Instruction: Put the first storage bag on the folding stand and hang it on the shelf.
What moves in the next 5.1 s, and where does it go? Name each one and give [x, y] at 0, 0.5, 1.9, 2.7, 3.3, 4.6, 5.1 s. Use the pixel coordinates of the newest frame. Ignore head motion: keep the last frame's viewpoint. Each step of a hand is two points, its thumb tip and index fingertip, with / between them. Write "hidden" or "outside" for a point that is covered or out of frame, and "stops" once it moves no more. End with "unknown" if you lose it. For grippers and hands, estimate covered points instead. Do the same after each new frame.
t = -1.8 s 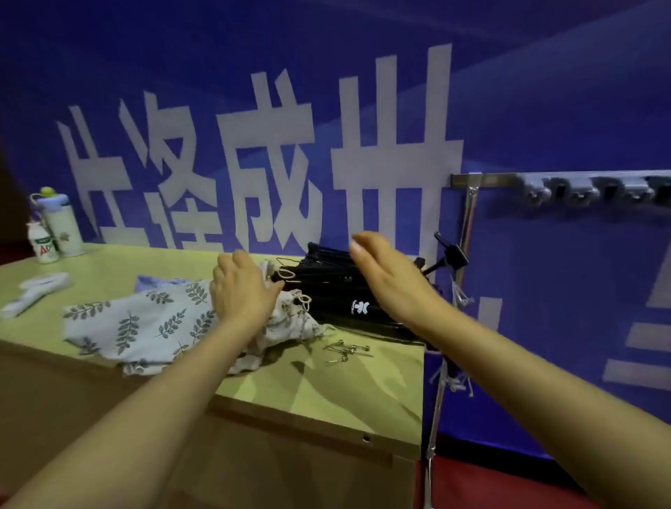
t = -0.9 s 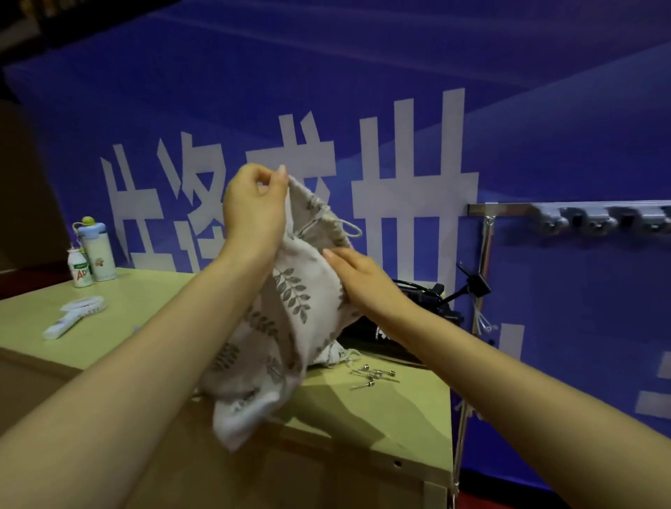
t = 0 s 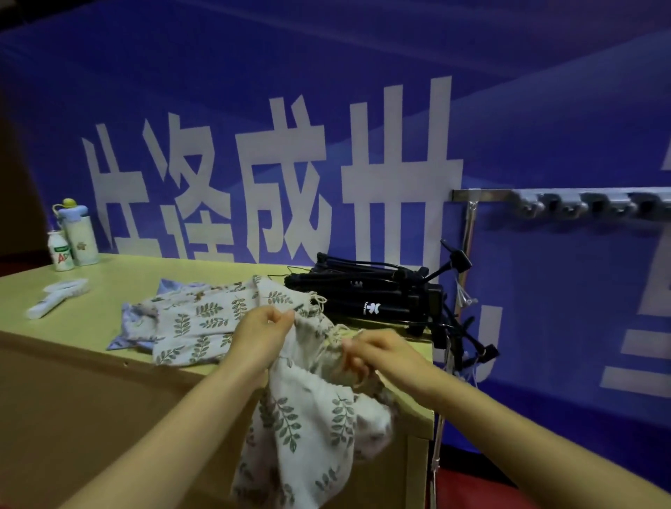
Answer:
white leaf-print drawstring bag: [312, 420] [329, 420] [339, 434] [344, 403] [342, 391] [360, 388] [360, 397]
black hand air pump: [367, 309] [367, 309] [367, 309] [361, 305] [363, 301] [357, 291] [367, 305]
left hand: [291, 308]/[287, 330] [302, 322]/[300, 340] [341, 297]/[342, 316] [315, 302]/[317, 312] [315, 300]/[318, 311] [353, 265]/[349, 296] [342, 277]/[330, 303]
right hand: [340, 340]/[351, 370] [375, 334]/[379, 330] [355, 366]/[357, 372] [369, 314]/[369, 298] [351, 310]/[367, 305] [356, 300]/[367, 293] [434, 285]/[409, 285]

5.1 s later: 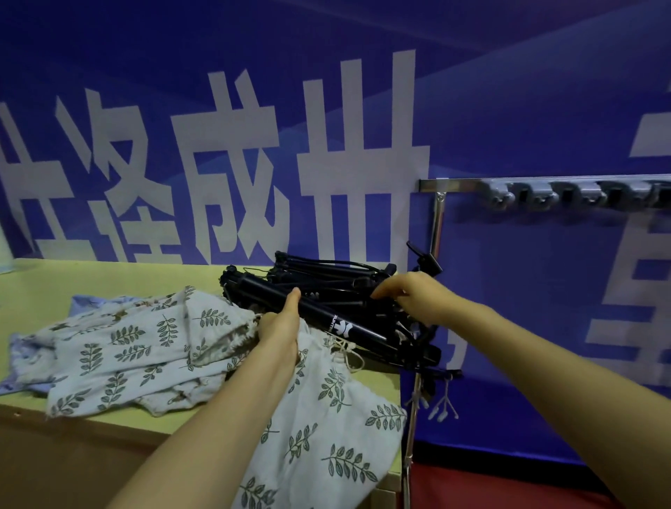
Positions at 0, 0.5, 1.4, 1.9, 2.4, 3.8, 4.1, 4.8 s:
white leaf-print drawstring bag: [320, 430] [321, 438] [317, 439] [321, 472] [309, 463] [454, 506] [541, 441] outside
black hand air pump: [325, 320] [329, 321] [323, 294] [358, 260] [453, 264] [589, 173] [517, 197] [531, 248]
left hand: [295, 288]/[283, 317] [297, 288]/[282, 316] [281, 262]/[293, 299] [318, 260]/[324, 271] [270, 319]/[284, 286] [578, 273]/[536, 241] [541, 238]/[521, 225] [566, 177]/[552, 185]
right hand: [401, 293]/[373, 293] [389, 314]/[370, 301] [358, 335]/[377, 315] [405, 286]/[399, 272] [502, 260]/[479, 259] [587, 171]/[567, 157] [596, 201]/[545, 177] [594, 202]/[568, 214]

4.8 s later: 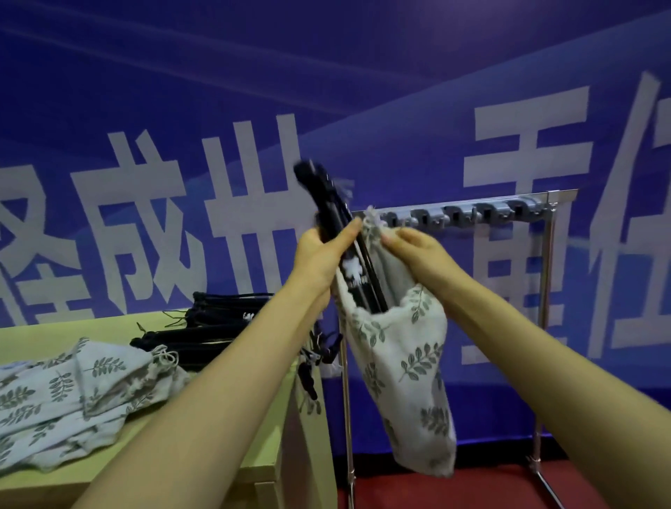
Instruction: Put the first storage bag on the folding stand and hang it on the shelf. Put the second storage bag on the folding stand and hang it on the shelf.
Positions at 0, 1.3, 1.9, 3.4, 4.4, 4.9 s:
white leaf-print drawstring bag: [407, 352] [417, 361] [396, 321] [386, 334] stops
white leaf-print drawstring bag: [68, 397] [68, 397] [68, 397] [68, 397] [35, 411] [86, 360]
black hand air pump: [354, 268] [394, 314] [370, 282] hidden [360, 310] [360, 310]
left hand: [358, 218]/[356, 223] [396, 277]/[397, 286] [374, 256]/[374, 268] [308, 267]/[305, 268] [132, 360]/[132, 368] [12, 247]/[26, 254]
right hand: [379, 234]/[370, 242] [417, 259]/[411, 260] [389, 231]/[381, 226] [296, 236]/[298, 250] [171, 324]/[182, 334] [113, 324]/[128, 329]

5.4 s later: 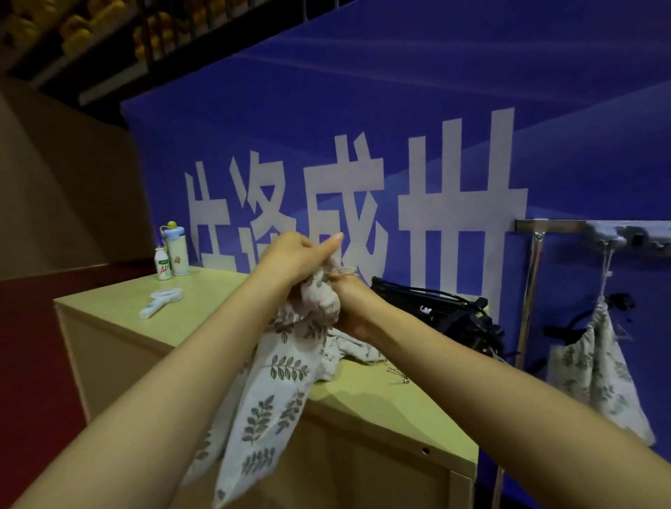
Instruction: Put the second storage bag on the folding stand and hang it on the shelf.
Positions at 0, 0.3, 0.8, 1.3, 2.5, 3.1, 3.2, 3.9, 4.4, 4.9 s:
white leaf-print drawstring bag: [278, 373] [314, 380] [305, 408] [324, 427] [333, 418] [334, 419] [327, 422] [359, 380] [350, 375] [343, 380]
black hand air pump: [399, 318] [399, 318] [399, 318] [399, 318] [399, 318] [399, 318] [399, 318] [402, 317] [400, 320] [395, 286]
left hand: [341, 230]/[325, 259] [305, 254]/[293, 291] [321, 320]/[301, 316] [298, 331]/[298, 341] [327, 323]/[333, 338] [332, 312]/[333, 332] [336, 314]/[336, 334] [347, 301]/[353, 317] [343, 301]/[346, 312] [329, 290]/[329, 310]
right hand: [320, 290]/[305, 284] [342, 299]/[322, 285] [312, 306]/[303, 300] [348, 336]/[345, 342] [408, 374]/[410, 377] [357, 385]/[348, 387] [353, 381]/[346, 389] [407, 317]/[409, 306] [412, 324]/[414, 315] [419, 296]/[425, 284]

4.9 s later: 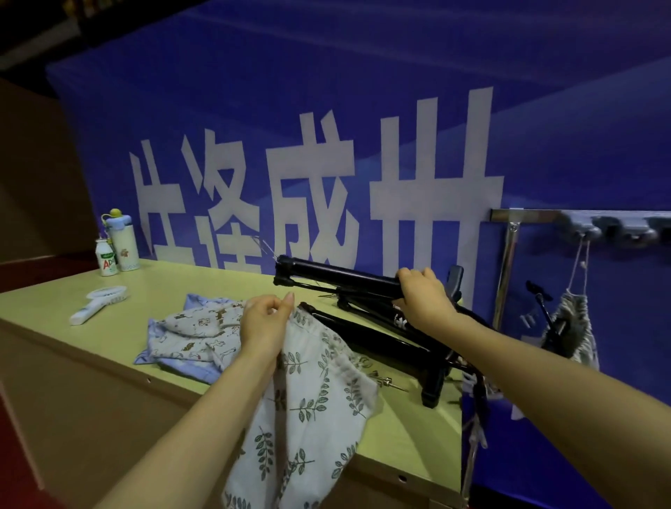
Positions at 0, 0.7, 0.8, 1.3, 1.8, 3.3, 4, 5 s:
white leaf-print drawstring bag: [304, 409] [274, 435] [276, 438] [296, 439] [314, 433] [275, 373] [288, 360] [282, 380]
black hand air pump: [367, 282] [347, 314] [344, 314] [351, 279] [362, 282] [307, 258] [265, 225] [280, 242]
left hand: [291, 291]/[291, 315] [315, 337]/[302, 352] [323, 349]/[307, 358] [339, 336]/[325, 341] [344, 320]/[334, 329] [271, 216]/[288, 236] [292, 217]/[276, 205] [304, 243]/[295, 232]
right hand: [393, 295]/[399, 281] [382, 308]/[372, 293] [376, 306]/[367, 291] [384, 280]/[368, 253] [344, 271]/[345, 278] [270, 285]/[272, 275] [332, 323]/[339, 338] [334, 279]/[336, 295]

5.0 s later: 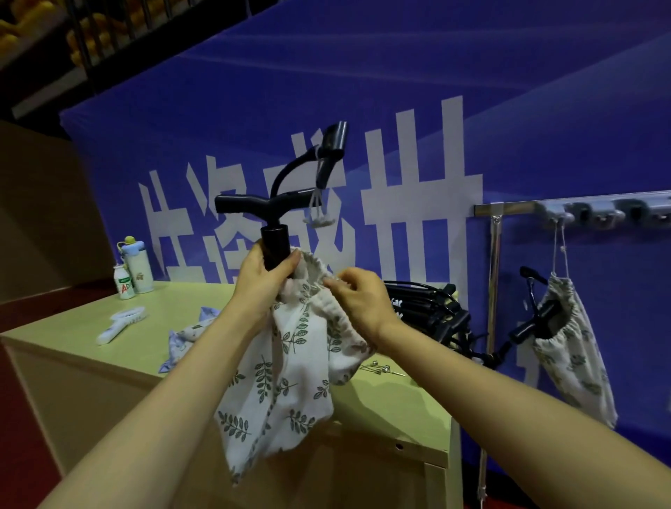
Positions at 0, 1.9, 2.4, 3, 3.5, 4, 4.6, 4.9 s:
white leaf-print drawstring bag: [288, 367] [553, 378] [579, 394] [634, 412] [596, 406] [594, 405] [600, 405] [600, 397]
black hand air pump: [277, 250] hidden [560, 302] [599, 279] [604, 287] [628, 350] [614, 370] [608, 373]
right hand: [327, 279]/[330, 292] [547, 320]/[562, 331] [572, 321]/[560, 292] [584, 283]/[590, 281] [587, 287]/[604, 295] [610, 349]/[618, 333] [610, 362]/[613, 335] [599, 380]/[593, 352]

